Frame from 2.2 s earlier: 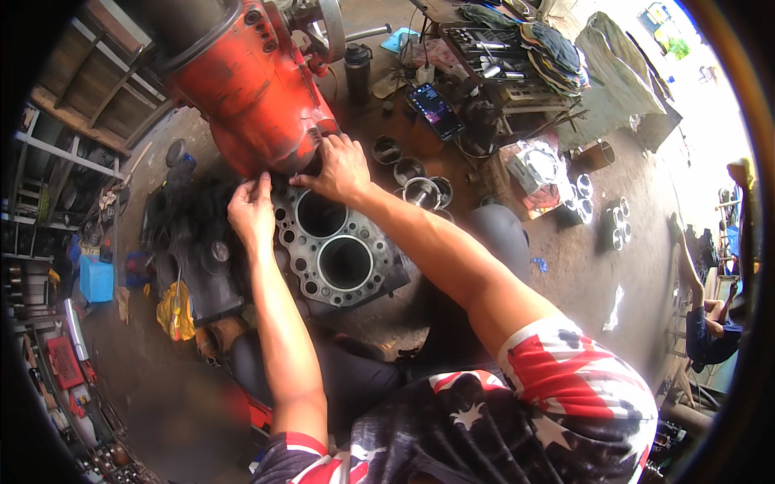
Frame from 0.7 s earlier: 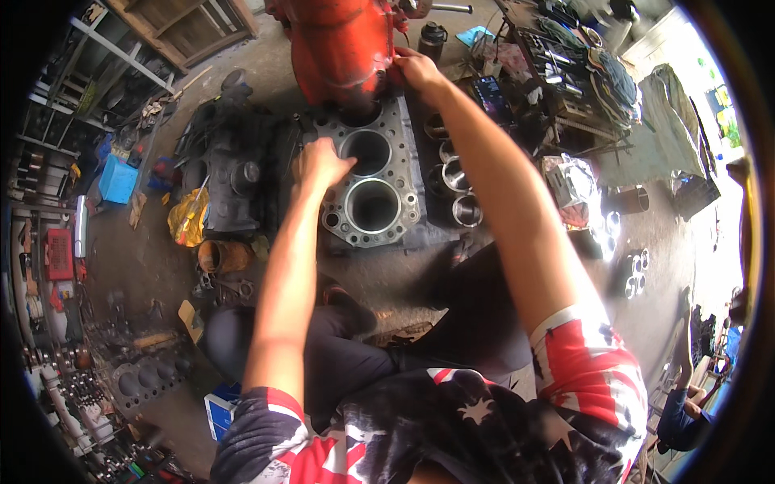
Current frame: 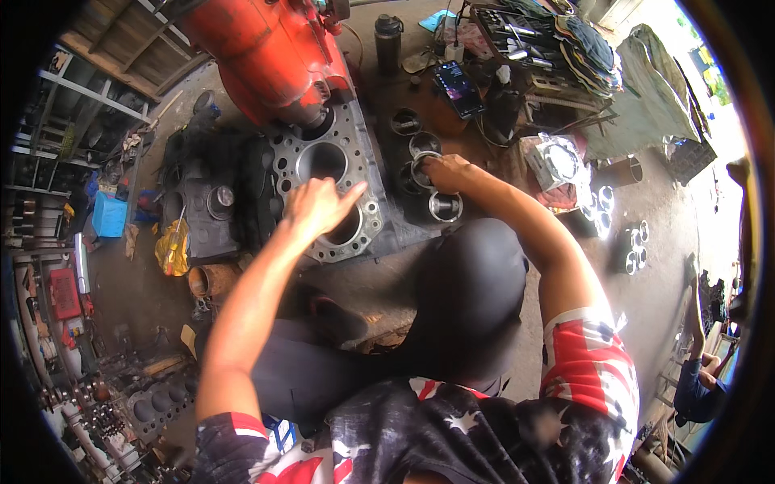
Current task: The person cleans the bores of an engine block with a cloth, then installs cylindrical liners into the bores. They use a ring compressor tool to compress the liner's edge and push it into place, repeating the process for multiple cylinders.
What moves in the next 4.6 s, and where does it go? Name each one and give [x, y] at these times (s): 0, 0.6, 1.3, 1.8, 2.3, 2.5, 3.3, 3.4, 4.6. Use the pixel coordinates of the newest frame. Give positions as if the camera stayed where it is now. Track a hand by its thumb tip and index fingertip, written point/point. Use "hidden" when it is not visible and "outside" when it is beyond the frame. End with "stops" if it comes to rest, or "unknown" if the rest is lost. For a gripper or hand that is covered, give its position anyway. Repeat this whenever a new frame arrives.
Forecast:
silver metal piston: [426, 171] [433, 167] [336, 155] [332, 155] [342, 157] [334, 164] [310, 161] [311, 157] [431, 116]
left hand: [361, 186]/[326, 194] [309, 185]/[309, 185] [353, 189]/[288, 90] [338, 171]/[302, 94] [343, 174]/[318, 112] [339, 178]/[317, 120] [313, 186]/[310, 130] [307, 186]/[298, 131] [339, 195]/[322, 177]
right hand: [438, 179]/[428, 174] [439, 172]/[435, 172] [345, 164]/[348, 161] [332, 160]/[334, 156] [334, 161]/[335, 157] [322, 170]/[324, 166] [323, 180]/[324, 177] [324, 180]/[325, 177] [434, 139]/[442, 142]

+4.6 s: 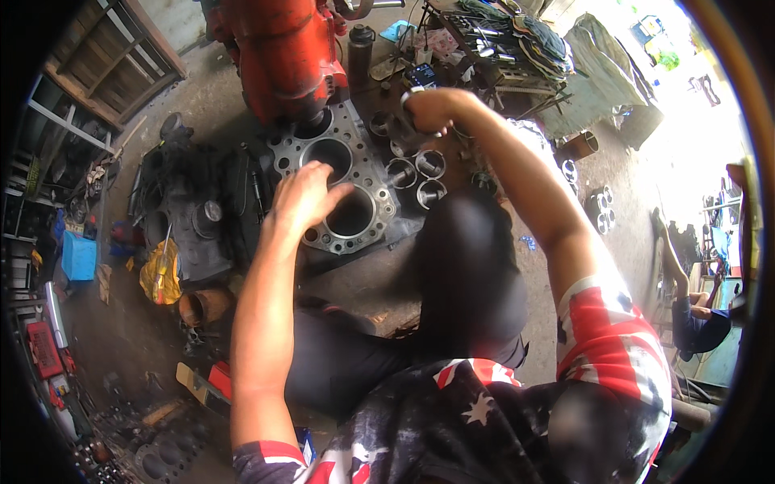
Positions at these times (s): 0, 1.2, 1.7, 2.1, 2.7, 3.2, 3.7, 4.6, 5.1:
silver metal piston: [419, 110] [417, 160] stops
thin metal piston ring: hidden [531, 141] [523, 142] [528, 121] [359, 77] [322, 150] [327, 166] [358, 214] [381, 213]
left hand: [346, 188]/[324, 174] [321, 150]/[305, 156] [336, 115]/[333, 136] [329, 142]/[324, 140] [362, 166]/[365, 145] [307, 171]/[305, 160] [315, 192]/[312, 185] [299, 170]/[277, 170] [296, 165]/[275, 172]
right hand: [425, 130]/[431, 133] [492, 133]/[498, 137] [518, 158]/[518, 148] [540, 121]/[538, 117] [409, 61]/[395, 66] [349, 159]/[350, 142] [350, 183]/[351, 168] [370, 239]/[369, 231] [390, 254]/[390, 251]

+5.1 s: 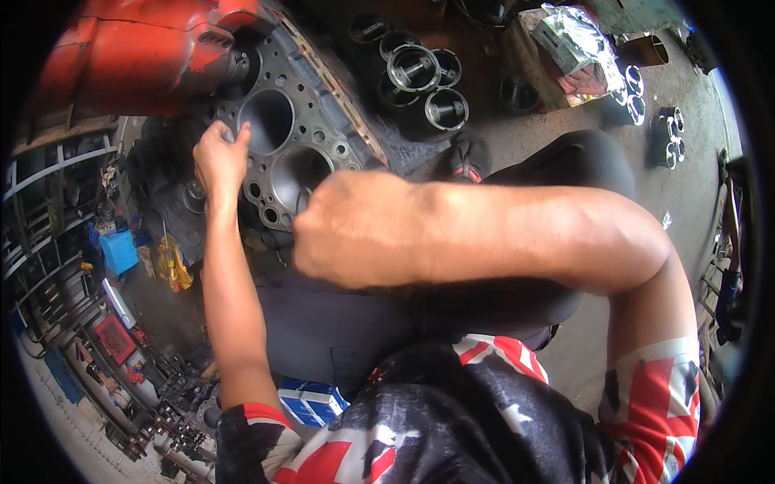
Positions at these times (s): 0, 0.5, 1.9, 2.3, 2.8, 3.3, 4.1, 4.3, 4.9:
thin metal piston ring: [308, 213] hidden [329, 288] [299, 232] [267, 166] [264, 135] [265, 126] stops
left hand: [248, 125]/[228, 141] [245, 134]/[230, 152] [239, 182]/[252, 153] [236, 171]/[240, 155] [280, 188]/[282, 176] [279, 160]/[277, 149] [278, 149]/[272, 134] stops
right hand: [336, 262]/[339, 253] [336, 290]/[339, 284] [344, 345]/[328, 337] [330, 300]/[321, 290] [292, 166]/[291, 145] [313, 137]/[315, 120] [311, 125]/[306, 103] [312, 123]/[304, 103] [314, 117]/[302, 99]

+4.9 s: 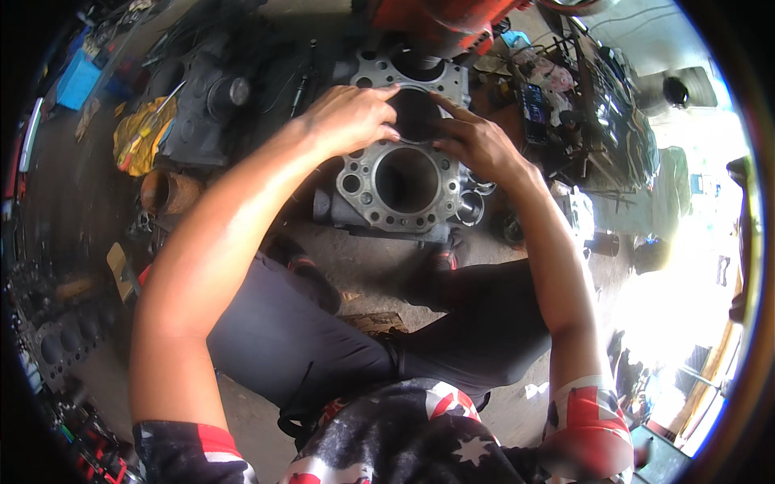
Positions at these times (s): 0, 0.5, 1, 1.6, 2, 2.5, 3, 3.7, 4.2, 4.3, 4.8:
left hand: [392, 138]/[383, 123] [384, 138]/[375, 122] [383, 135]/[375, 125] [385, 132]/[379, 128] [383, 129]/[377, 123] [387, 127]/[381, 110] [387, 112]/[381, 102] [380, 181]/[385, 137] [379, 187]/[387, 136] [384, 190]/[387, 136] [401, 177]/[378, 111]
right hand: [437, 145]/[432, 125] [426, 147]/[423, 117] [422, 147]/[424, 127] [421, 144]/[424, 128] [424, 139]/[428, 128] [420, 136]/[428, 115] [420, 130]/[428, 104] [432, 189]/[437, 133] [427, 189]/[437, 135] [424, 188]/[437, 136] [419, 145]/[431, 106]

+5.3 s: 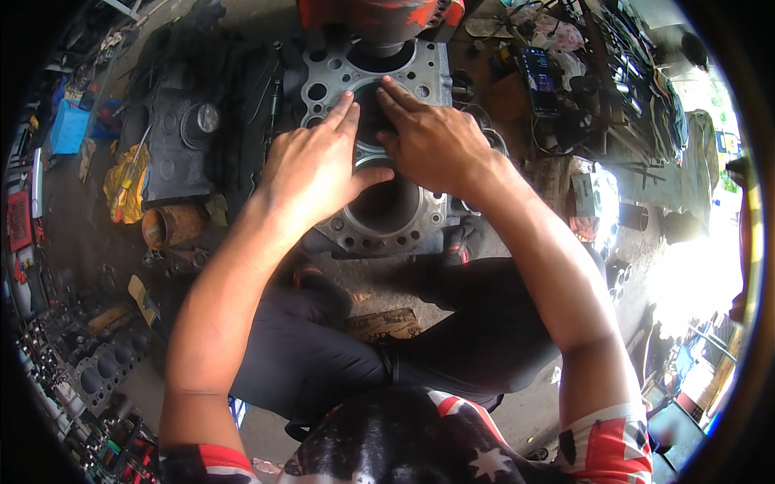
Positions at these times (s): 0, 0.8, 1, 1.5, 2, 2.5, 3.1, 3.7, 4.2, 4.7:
left hand: [381, 176]/[344, 103] [376, 211]/[362, 144] [378, 212]/[361, 144] [374, 206]/[363, 135] [393, 187]/[380, 128] [375, 198]/[374, 144] [378, 197]/[376, 147] [366, 208]/[371, 151] [364, 219]/[369, 160] [365, 221]/[367, 161]
right hand: [387, 136]/[391, 92] [419, 183]/[408, 134] [417, 184]/[408, 135] [418, 183]/[413, 127] [546, 86]/[555, 84] [635, 92]/[634, 85] [634, 89]/[626, 79] [636, 92]/[624, 81] [634, 90]/[624, 81] [629, 86]/[623, 80]

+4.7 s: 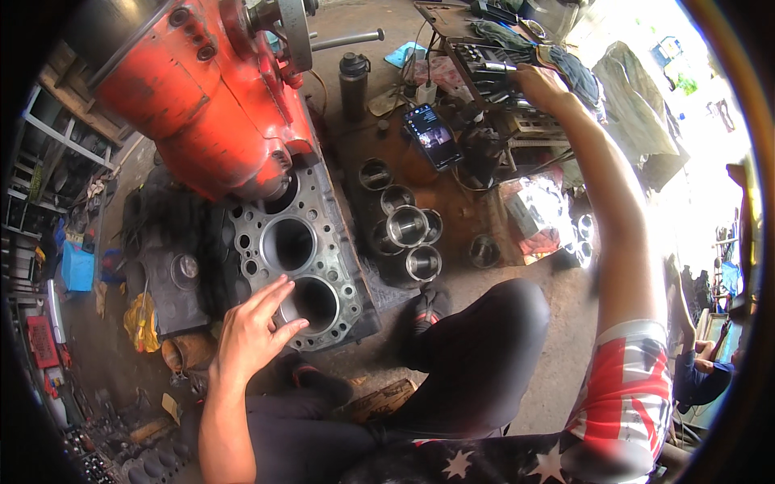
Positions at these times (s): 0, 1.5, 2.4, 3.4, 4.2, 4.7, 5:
feeler gauge with fan-out blades: hidden [266, 316] [286, 292] [319, 251] [312, 257] [298, 251] [319, 225]
left hand: [301, 326]/[288, 283] [224, 289]/[247, 282] [238, 278]/[250, 295] [267, 261]/[267, 236] [290, 265]/[301, 250] [290, 266]/[294, 248] [288, 265]/[294, 246]
right hand: [518, 84]/[511, 82] [260, 307]/[260, 310] [284, 283]/[285, 288] [304, 255]/[320, 253] [292, 259]/[315, 251] [285, 260]/[309, 249] [301, 228]/[323, 217]

